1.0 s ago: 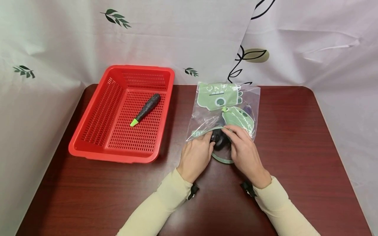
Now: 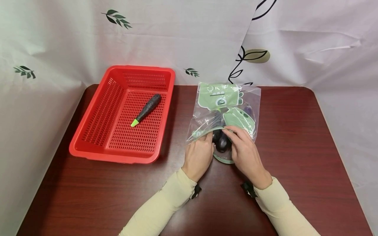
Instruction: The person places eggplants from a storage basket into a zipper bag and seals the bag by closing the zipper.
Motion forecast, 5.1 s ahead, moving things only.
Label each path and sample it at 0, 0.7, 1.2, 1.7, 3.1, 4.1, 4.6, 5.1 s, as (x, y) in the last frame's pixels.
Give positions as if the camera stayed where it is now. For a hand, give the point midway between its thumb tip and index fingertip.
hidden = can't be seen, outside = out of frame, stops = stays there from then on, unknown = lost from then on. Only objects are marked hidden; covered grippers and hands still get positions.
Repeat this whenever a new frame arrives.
left hand: (210, 138) (211, 140) (213, 142) (215, 144) (207, 144) (172, 125) (153, 111) (139, 104)

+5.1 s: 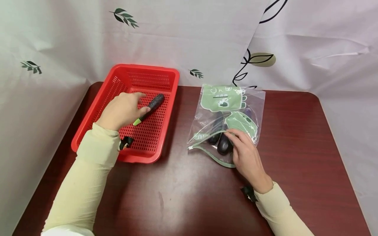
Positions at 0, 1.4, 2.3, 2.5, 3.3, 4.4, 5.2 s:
dark eggplant with green stem: (150, 109) (149, 108) (147, 109) (146, 108) (145, 104) (159, 113) (175, 124)
left hand: (143, 103) (139, 116) (134, 122) (134, 122) (133, 120) (145, 130) (160, 143)

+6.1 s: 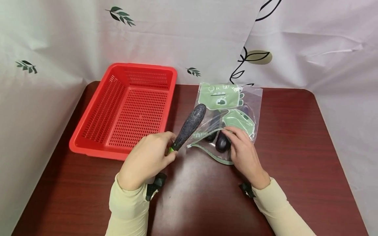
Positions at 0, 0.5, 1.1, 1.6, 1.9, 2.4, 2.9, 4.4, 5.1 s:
dark eggplant with green stem: (188, 129) (191, 134) (196, 139) (200, 143) (203, 145) (204, 148) (205, 148) (207, 146) (211, 142)
left hand: (172, 149) (174, 154) (177, 159) (180, 161) (182, 163) (181, 166) (181, 167) (189, 163) (193, 159)

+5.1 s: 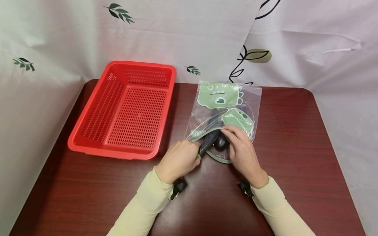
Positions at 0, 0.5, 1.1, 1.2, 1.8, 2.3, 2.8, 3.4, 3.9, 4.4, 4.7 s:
dark eggplant with green stem: (210, 140) (211, 137) (213, 134) (214, 132) (214, 129) (216, 125) (217, 122) (217, 120) (217, 120) (218, 119) (223, 122)
left hand: (192, 158) (194, 155) (202, 149) (203, 147) (203, 148) (206, 146) (207, 145) (210, 147) (212, 148) (209, 149) (199, 146)
right hand: (225, 134) (225, 134) (225, 134) (225, 135) (225, 135) (225, 135) (225, 135) (223, 136) (223, 135) (218, 138) (220, 142)

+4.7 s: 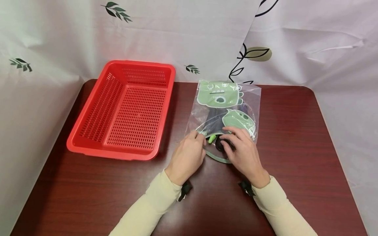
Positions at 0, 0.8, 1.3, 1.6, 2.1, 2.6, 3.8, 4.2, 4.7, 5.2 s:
left hand: (199, 146) (187, 141) (186, 141) (186, 142) (183, 141) (184, 142) stops
right hand: (220, 141) (214, 142) (199, 141) (192, 140) (187, 139) (188, 140) (189, 141) (190, 141) (192, 140) (194, 140)

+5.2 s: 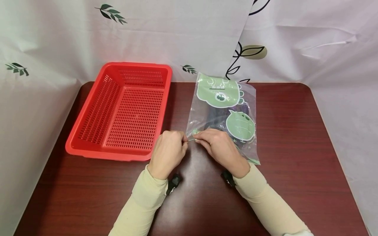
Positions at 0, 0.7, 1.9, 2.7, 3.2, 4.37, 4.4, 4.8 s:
right hand: (192, 140) (194, 140) (197, 140) (200, 141) (201, 141) (203, 141) stops

